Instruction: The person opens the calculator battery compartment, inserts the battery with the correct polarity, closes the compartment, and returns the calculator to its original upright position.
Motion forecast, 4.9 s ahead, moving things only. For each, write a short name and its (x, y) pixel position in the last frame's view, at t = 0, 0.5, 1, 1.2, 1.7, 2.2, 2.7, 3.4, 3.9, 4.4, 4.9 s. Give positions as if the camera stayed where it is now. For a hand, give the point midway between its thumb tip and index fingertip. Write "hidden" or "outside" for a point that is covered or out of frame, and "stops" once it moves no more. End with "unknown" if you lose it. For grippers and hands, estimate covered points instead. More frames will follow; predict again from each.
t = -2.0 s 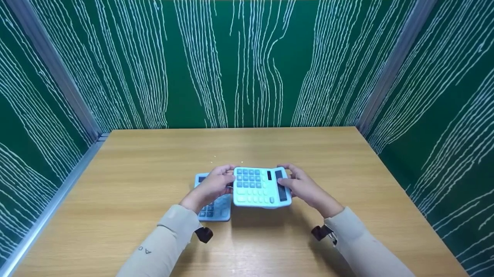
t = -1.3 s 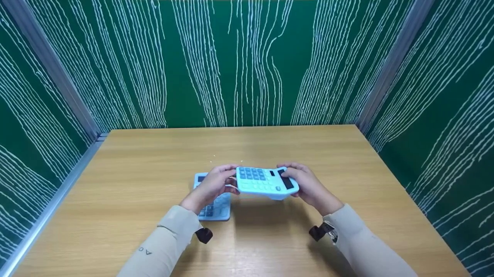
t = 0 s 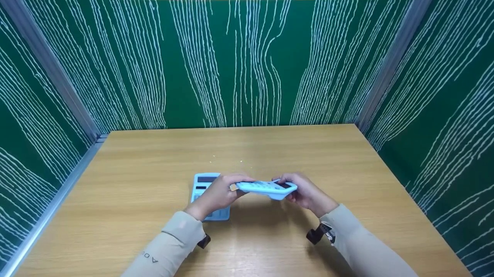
light blue calculator: (266, 189) (267, 190) (264, 181) (262, 178) (258, 176) (257, 173) (253, 175) (249, 176) stops
small light blue battery cover: hidden hidden hidden hidden (269, 181) (268, 175) (265, 174) stops
left hand: (265, 186) (265, 187) (263, 182) (261, 177) (257, 172) (256, 166) (252, 165) stops
right hand: (284, 181) (284, 178) (293, 166) (301, 165) (286, 167) (284, 165) (279, 165) (280, 164) (275, 166) stops

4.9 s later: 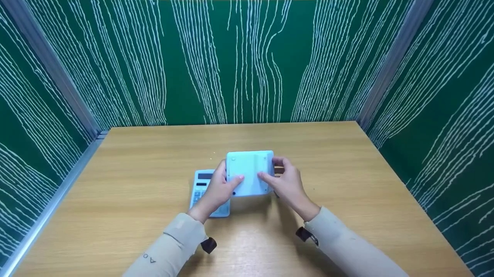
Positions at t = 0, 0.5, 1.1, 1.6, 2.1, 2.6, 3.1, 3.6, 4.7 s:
light blue calculator: (250, 174) (248, 174) (248, 173) (248, 172) (247, 172) (245, 171) (241, 170) stops
small light blue battery cover: (265, 169) (267, 169) (268, 167) (265, 169) (263, 169) (267, 166) (279, 164) (288, 164) (295, 179)
left hand: (251, 164) (249, 165) (248, 163) (247, 163) (247, 163) (245, 162) (240, 162) stops
right hand: (275, 164) (276, 165) (275, 164) (273, 166) (271, 169) (275, 166) (286, 163) (296, 163) (303, 180)

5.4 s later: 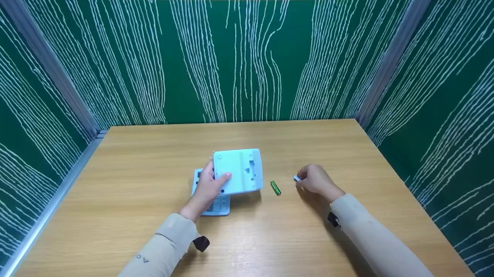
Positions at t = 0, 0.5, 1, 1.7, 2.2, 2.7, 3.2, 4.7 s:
green battery: (276, 188) (276, 188) (276, 188) (276, 188) (274, 186) (273, 184) (273, 180) (272, 164)
right hand: (306, 179) (306, 181) (303, 176) (286, 181) (283, 186) (283, 187) (282, 180) (281, 164)

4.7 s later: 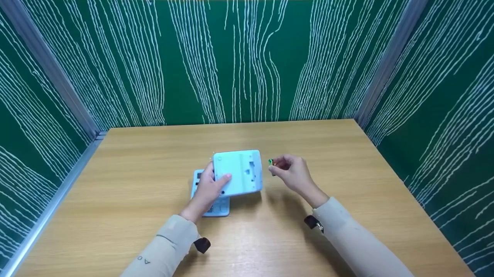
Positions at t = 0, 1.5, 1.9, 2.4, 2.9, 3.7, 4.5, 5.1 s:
green battery: (272, 165) (263, 168) (262, 171) (261, 173) stops
right hand: (281, 164) (273, 164) (272, 166) (272, 163) (276, 157) (275, 162) (287, 162) (298, 166)

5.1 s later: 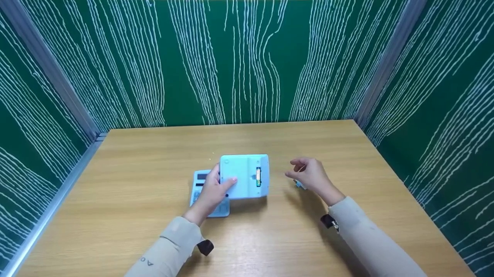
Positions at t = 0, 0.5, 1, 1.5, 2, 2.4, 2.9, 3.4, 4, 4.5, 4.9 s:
small light blue battery cover: (299, 184) (299, 184) (299, 184) (298, 181) (297, 180) (295, 180) (295, 181) (291, 177) (284, 172) (279, 171) (276, 170)
right hand: (297, 167) (304, 170) (307, 176) (307, 182) (306, 185) (305, 183) (304, 184) (300, 180) (293, 174) (287, 173) (284, 170)

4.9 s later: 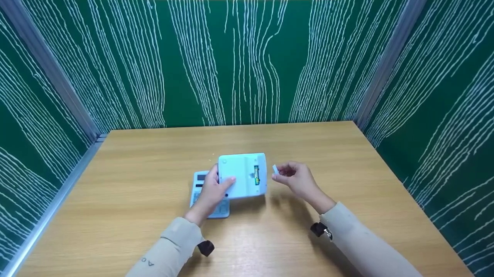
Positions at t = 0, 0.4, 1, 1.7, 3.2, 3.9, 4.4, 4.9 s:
small light blue battery cover: (276, 171) (273, 170) (266, 172) (262, 172) (260, 173) (260, 176) stops
right hand: (284, 171) (281, 171) (274, 174) stops

